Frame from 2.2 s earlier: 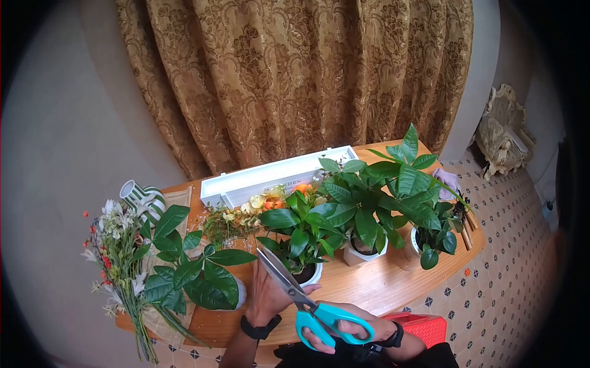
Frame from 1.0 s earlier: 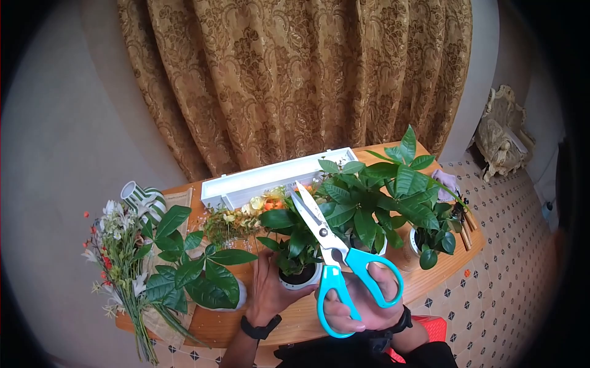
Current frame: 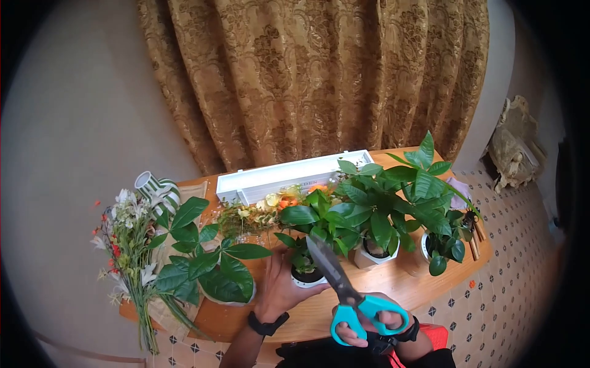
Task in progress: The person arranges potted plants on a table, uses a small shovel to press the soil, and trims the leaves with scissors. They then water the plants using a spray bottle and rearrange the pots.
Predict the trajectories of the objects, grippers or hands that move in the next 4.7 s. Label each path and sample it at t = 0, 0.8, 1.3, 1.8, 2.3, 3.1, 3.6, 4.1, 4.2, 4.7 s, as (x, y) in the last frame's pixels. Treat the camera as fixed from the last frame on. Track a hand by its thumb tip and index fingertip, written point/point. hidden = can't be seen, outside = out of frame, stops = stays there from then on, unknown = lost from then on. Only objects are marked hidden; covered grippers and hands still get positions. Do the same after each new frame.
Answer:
teal-handled scissors: (350, 300) (341, 320) (326, 315) (302, 295) (285, 298) (294, 295) (292, 316) (285, 307) (283, 306) (297, 307)
small money tree in round white pot: (218, 270) (218, 270) (217, 277) (213, 289) (209, 293) (208, 292) (211, 290) stops
left hand: (322, 286)/(301, 251) (263, 324)/(227, 301) (249, 295)/(204, 271) (241, 301)/(204, 280) (243, 305)/(206, 286) (243, 304)/(207, 285) (243, 300)/(198, 282) unknown
right hand: (390, 314)/(341, 325) (356, 338)/(339, 327) (334, 340)/(327, 321) (304, 324)/(308, 302) (289, 327)/(294, 305) (300, 320)/(302, 300) (300, 338)/(306, 312) (295, 331)/(306, 305) (296, 329)/(305, 305) (300, 329)/(312, 304)

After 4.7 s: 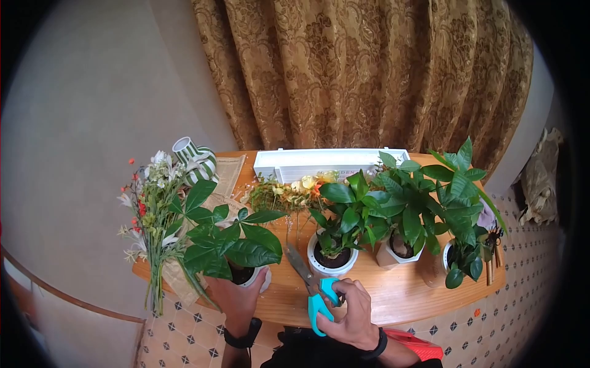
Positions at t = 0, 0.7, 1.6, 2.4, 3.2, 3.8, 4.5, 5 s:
teal-handled scissors: (314, 289) (297, 287) (310, 279) (300, 279) (303, 275) (288, 274) (289, 278) (302, 266)
small money tree in round white pot: (236, 255) (236, 254) hidden hidden hidden (233, 265) stops
right hand: (312, 312)/(330, 289) (305, 310)/(320, 287) (319, 305)/(328, 282) (315, 302)/(322, 277) (314, 300)/(321, 278) (296, 307)/(306, 280) (297, 306)/(307, 284) (305, 302)/(314, 273)

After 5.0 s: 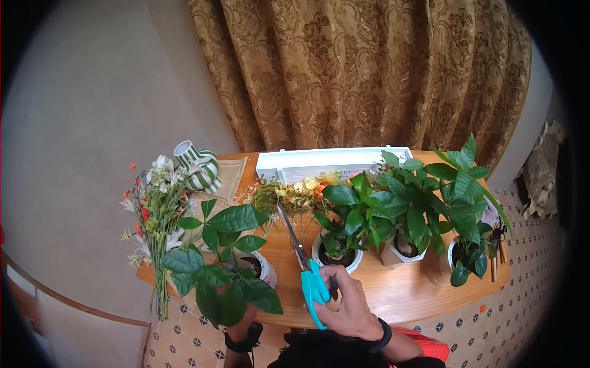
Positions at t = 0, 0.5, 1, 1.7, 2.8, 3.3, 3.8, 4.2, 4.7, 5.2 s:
teal-handled scissors: (307, 269) (287, 266) (303, 269) (291, 280) (300, 273) (292, 279) (288, 282) (305, 276) (292, 280) (295, 282)
left hand: (268, 283)/(256, 278) (266, 288)/(243, 272) (258, 287)/(238, 264) (259, 295)/(243, 265) (274, 291)/(247, 248) (276, 291)/(258, 254) (272, 290)/(253, 250) (274, 294)/(244, 254) (280, 292)/(250, 261) (280, 290)/(249, 262)
right hand: (311, 304)/(319, 275) (297, 298)/(304, 274) (311, 300)/(310, 276) (304, 312)/(310, 286) (310, 308)/(319, 279) (305, 306)/(314, 279) (304, 310)/(313, 285) (313, 308)/(321, 280) (297, 314)/(315, 281) (304, 307)/(320, 284)

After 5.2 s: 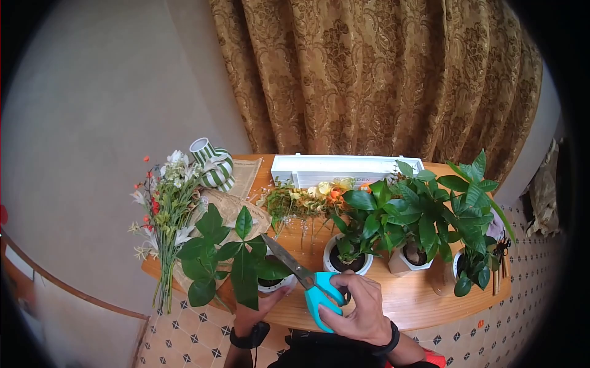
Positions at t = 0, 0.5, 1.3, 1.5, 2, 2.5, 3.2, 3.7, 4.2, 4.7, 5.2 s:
teal-handled scissors: (310, 282) (318, 274) (296, 271) (297, 273) (322, 278) (291, 316) (283, 301) (298, 317) (342, 294) (305, 272) (297, 266)
small money tree in round white pot: (248, 263) (251, 263) (252, 264) (252, 264) (254, 263) (256, 264) (258, 263) stops
left hand: (291, 291)/(262, 261) (295, 283)/(254, 250) (296, 290)/(268, 251) (295, 290)/(267, 251) (296, 287)/(267, 254) (299, 283)/(279, 266) (299, 291)/(287, 276) (300, 290)/(276, 259) (298, 298)/(276, 246) (294, 299)/(277, 255) (306, 298)/(288, 265)
right hand: (316, 308)/(334, 286) (324, 305)/(331, 279) (314, 303)/(315, 278) (313, 304)/(315, 282) (331, 309)/(326, 288) (313, 340)/(300, 321) (296, 325)/(289, 312) (318, 338)/(306, 322) (353, 322)/(355, 297) (315, 300)/(335, 272) (309, 292)/(328, 269)

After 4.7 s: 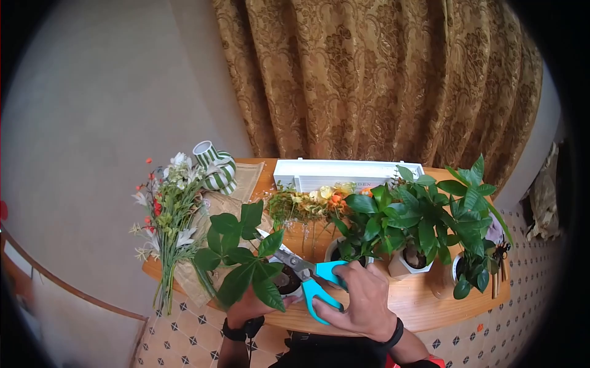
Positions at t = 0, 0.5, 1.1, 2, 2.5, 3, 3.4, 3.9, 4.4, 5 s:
teal-handled scissors: (307, 273) (300, 267) (315, 264) (318, 261) (330, 255) (331, 266) (320, 265) (320, 268) (327, 266) (315, 258)
left hand: (295, 301)/(279, 258) (307, 299)/(290, 267) (304, 291)/(276, 257) unknown
right hand: (317, 301)/(337, 274) (311, 293)/(330, 270) (320, 292)/(339, 267) (326, 286)/(346, 266) (335, 284)/(355, 262) (334, 298)/(347, 275) (325, 301)/(339, 273) (324, 297)/(338, 278) (334, 298)/(338, 276) (326, 292)/(328, 272)

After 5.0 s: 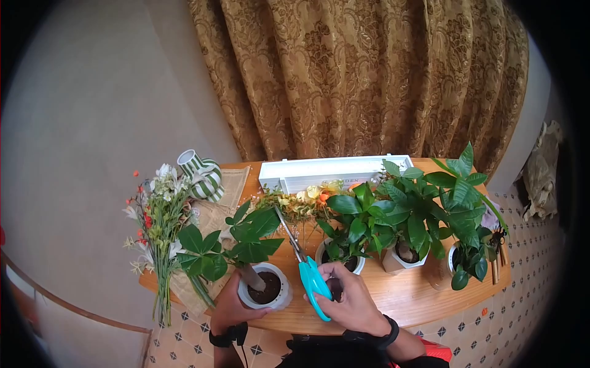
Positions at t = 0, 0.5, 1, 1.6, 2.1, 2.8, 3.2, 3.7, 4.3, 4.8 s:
teal-handled scissors: (303, 261) (314, 272) (415, 327) (489, 297) (489, 268) (489, 261) (489, 259) (486, 268) stops
small money tree in round white pot: (246, 270) (247, 269) (257, 268) (259, 268) (262, 263) (263, 262) (267, 262) (255, 262) (242, 263) (245, 263)
green glass spray bottle: (491, 247) (491, 247) (491, 247) (491, 247) (491, 247) (491, 247) (491, 247) (491, 247) (490, 240) (526, 231)
left hand: (273, 310)/(255, 265) (277, 310)/(254, 261) (286, 298)/(269, 263) (283, 299)/(241, 270) (291, 295)/(254, 270) (290, 295)/(258, 274) (291, 295)/(266, 276) unknown
right hand: (316, 295)/(317, 275) (323, 306)/(325, 282) (413, 344)/(411, 332) (477, 312)/(477, 313) (478, 281)/(484, 280) (479, 274)/(485, 273) (484, 270)/(487, 270) (508, 257)/(507, 258) (507, 232)/(500, 242) (532, 227)/(530, 241)

